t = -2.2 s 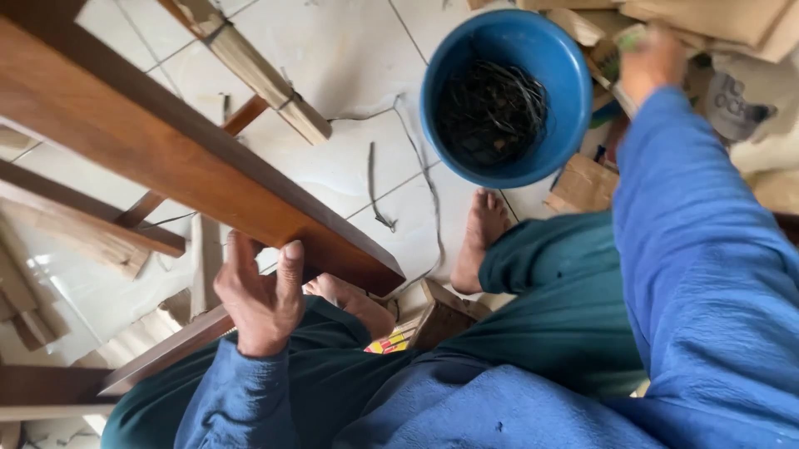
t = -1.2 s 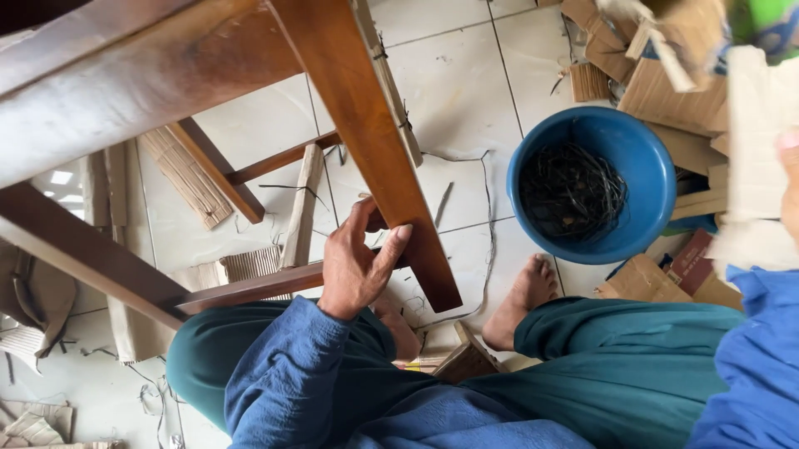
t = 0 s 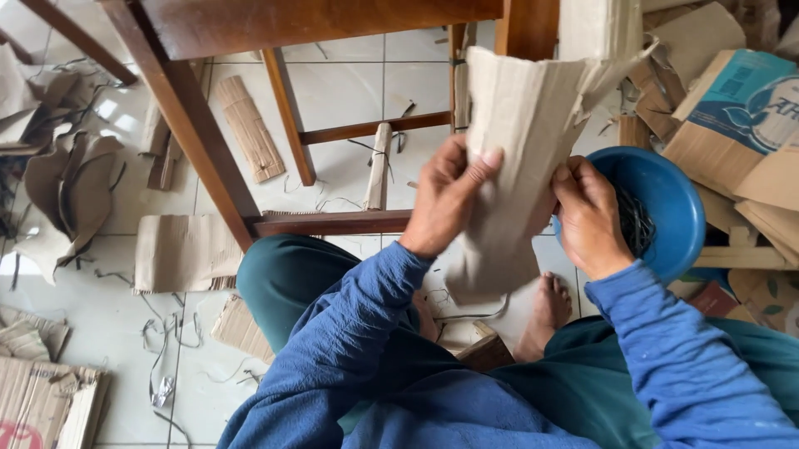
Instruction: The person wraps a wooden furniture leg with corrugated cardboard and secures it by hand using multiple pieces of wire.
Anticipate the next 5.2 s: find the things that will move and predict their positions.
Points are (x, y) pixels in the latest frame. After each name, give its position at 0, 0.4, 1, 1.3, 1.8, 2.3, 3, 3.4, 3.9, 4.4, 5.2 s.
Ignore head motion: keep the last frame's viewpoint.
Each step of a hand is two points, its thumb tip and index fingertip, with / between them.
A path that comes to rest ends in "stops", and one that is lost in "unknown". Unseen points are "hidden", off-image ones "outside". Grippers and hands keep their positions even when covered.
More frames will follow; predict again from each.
long corrugated cardboard piece: (518, 131) (512, 122) (485, 109) (479, 113) (486, 109) (498, 148) (496, 114) (486, 108) (477, 138) (490, 172) (495, 163)
left hand: (494, 152)/(490, 143) (476, 131)/(464, 133) (435, 140)/(419, 142) (435, 146)/(420, 154) (439, 145)/(427, 142) (484, 47)/outside (468, 5)/outside (454, 47)/(375, 8) (497, 169)/(444, 130) (503, 157)/(455, 122) (502, 150)/(451, 109)
right hand: (556, 169)/(548, 184) (630, 96)/(589, 101) (618, 43)/outside (547, 66)/(556, 18) (584, 37)/(584, 29) (541, 94)/(524, 66) (552, 48)/outside (546, 4)/outside (535, 100)/(522, 105) (466, 276)/(507, 222) (452, 251)/(514, 206)

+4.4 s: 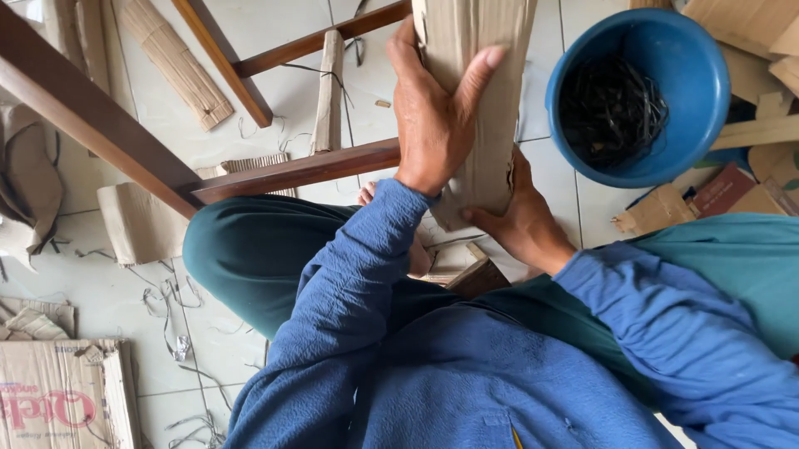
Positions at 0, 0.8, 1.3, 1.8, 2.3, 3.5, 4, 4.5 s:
long corrugated cardboard piece: (481, 81) (486, 68) (472, 94) outside outside (470, 33) (465, 56) (454, 50)
left hand: (495, 60)/(424, 17) (492, 51)/outside outside outside outside (509, 87)/(426, 38) (499, 69)/(450, 45) (472, 78)/(449, 55)
right hand: (466, 213)/(509, 140) (446, 187)/(517, 120) (451, 183)/(498, 122) (439, 184)/(498, 116) (437, 176)/(464, 125) (459, 145)/(507, 88) (490, 150)/(472, 72) (459, 127)/(452, 74)

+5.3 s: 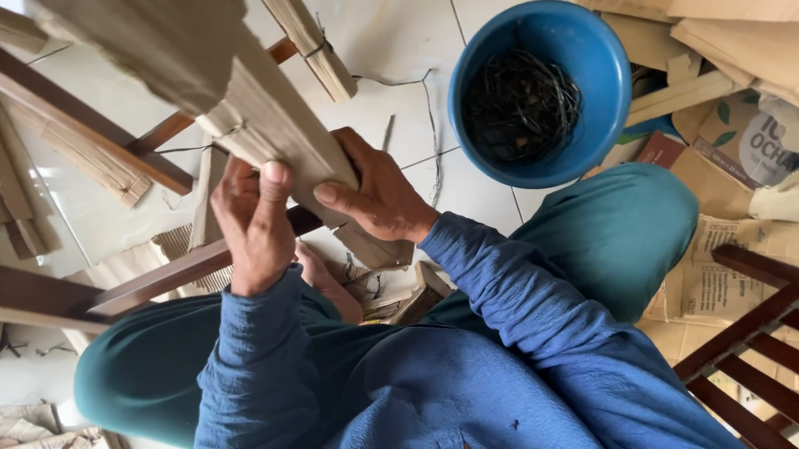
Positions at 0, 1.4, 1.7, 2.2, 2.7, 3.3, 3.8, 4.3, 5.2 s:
long corrugated cardboard piece: (262, 118) (302, 118) (300, 117) (296, 107) (305, 94) (301, 82) stops
dark wire tie: hidden outside (427, 28) (263, 120) (237, 127) (269, 190) (271, 189) (284, 210) (318, 158)
left hand: (279, 159)/(286, 140) (301, 166)/(298, 136) (293, 174)/(288, 124) (288, 176)/(267, 114) (306, 158)/(287, 135) (268, 172)/(262, 161) (292, 190)/(293, 182) (307, 179)/(309, 171) (292, 155)/(307, 145)
right hand: (320, 193)/(315, 155) outside/(521, 5) (338, 112)/(330, 122) (359, 111)/(365, 117) (341, 125)/(351, 131) (288, 180)/(284, 172) (267, 212)/(271, 192) (256, 220)/(251, 209) (323, 153)/(337, 157)

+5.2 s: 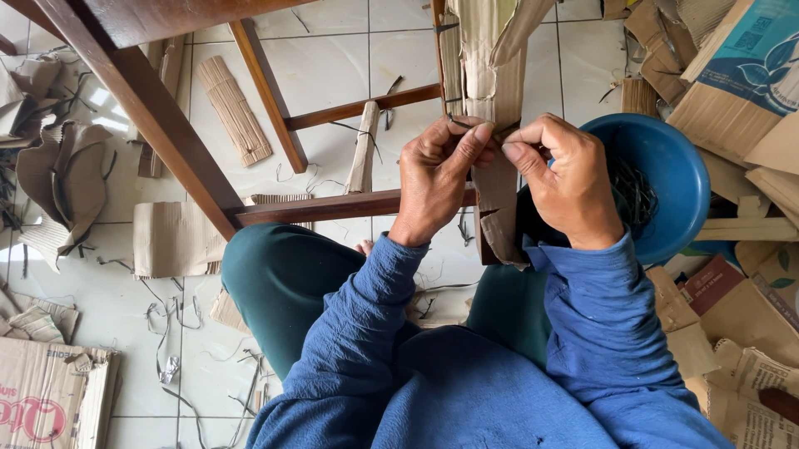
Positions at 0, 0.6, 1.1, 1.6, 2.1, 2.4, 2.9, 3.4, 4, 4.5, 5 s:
dark wire tie: (497, 137) (495, 126) (507, 118) (501, 120) (491, 119) (494, 117) (492, 126) (513, 123) (523, 134) (527, 133) (514, 113)
left hand: (483, 128)/(489, 128) (497, 132)/(498, 134) (496, 132)/(493, 147) (488, 123)/(487, 136) (477, 126)/(456, 146) (475, 123)/(462, 140) (481, 126)/(471, 139) (501, 126)/(506, 120) (499, 128)/(493, 143) (508, 125)/(508, 140) (502, 118)/(515, 122)
right hand: (505, 134)/(509, 142) (505, 120)/(517, 131) (513, 114)/(521, 136) (520, 113)/(513, 113) (513, 118)/(517, 90) (505, 132)/(514, 91) (508, 110)/(510, 115) (541, 105)/(537, 118) (556, 112)/(547, 151) (563, 114)/(547, 146) (567, 111)/(556, 129)

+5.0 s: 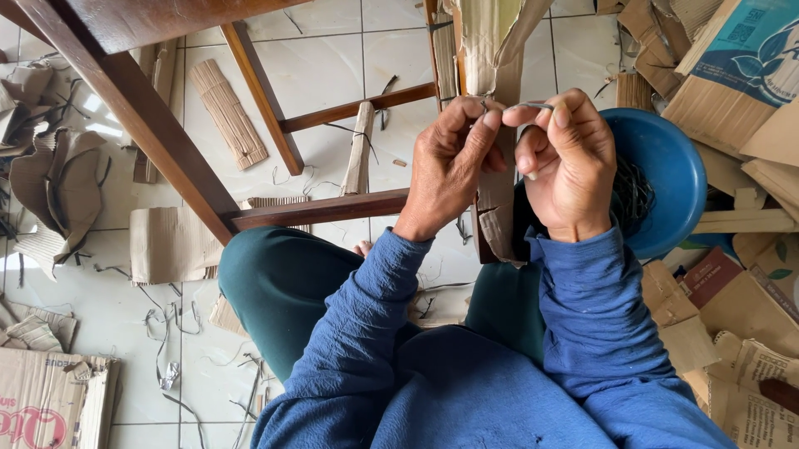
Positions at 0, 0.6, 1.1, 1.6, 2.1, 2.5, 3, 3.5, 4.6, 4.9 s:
dark wire tie: (506, 109) (495, 117) (507, 115) (492, 117) (495, 123) (492, 119) stops
left hand: (493, 113)/(507, 118) (484, 121)/(489, 118) (483, 123)/(491, 119) (486, 117)/(490, 125) (480, 123)/(488, 123) (483, 128)/(489, 125) (484, 123)/(478, 108) (478, 119)/(450, 95) (482, 125)/(454, 102) (486, 126)/(468, 105)
right hand: (559, 106)/(548, 123) (505, 124)/(502, 136) (519, 121)/(509, 135) (490, 130)/(486, 139) (509, 119)/(508, 131) (508, 109)/(502, 119) (506, 112)/(498, 110) (501, 113)/(493, 107) (504, 110)/(498, 112) (512, 107)/(504, 115)

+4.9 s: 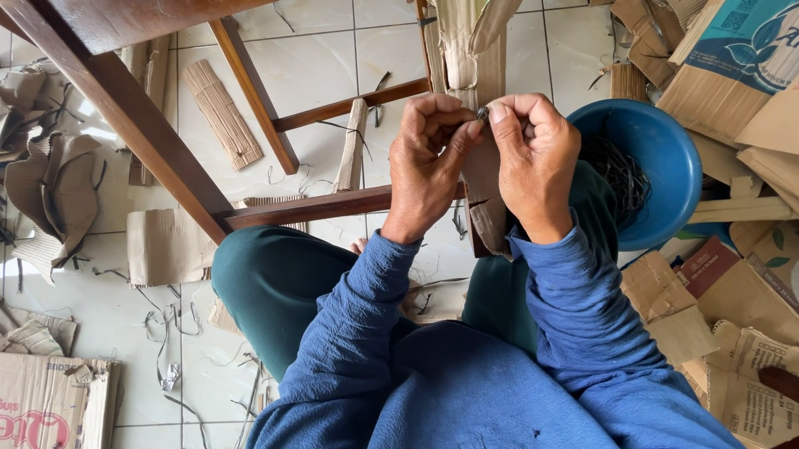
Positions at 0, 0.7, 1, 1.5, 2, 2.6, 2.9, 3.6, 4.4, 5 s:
dark wire tie: (483, 114) (493, 110) (494, 111) (494, 112) (494, 113) (492, 120) (499, 122) (497, 125) (491, 118) (475, 127)
left hand: (477, 124)/(458, 104) (483, 121)/(484, 115) (482, 119)/(487, 117) (482, 120)/(487, 112) (482, 126)/(486, 117) (486, 129)/(489, 126) (486, 129)/(489, 126) (482, 129)/(484, 129) (471, 131)/(472, 131) (465, 125)/(464, 127)
right hand: (502, 105)/(495, 113) (507, 101)/(498, 110) (508, 100)/(500, 109) (511, 97)/(503, 105) (487, 122)/(495, 87) (500, 108)/(504, 117) (520, 98)/(516, 113) (514, 101)/(519, 112) (514, 101)/(519, 89) (494, 128)/(493, 144)

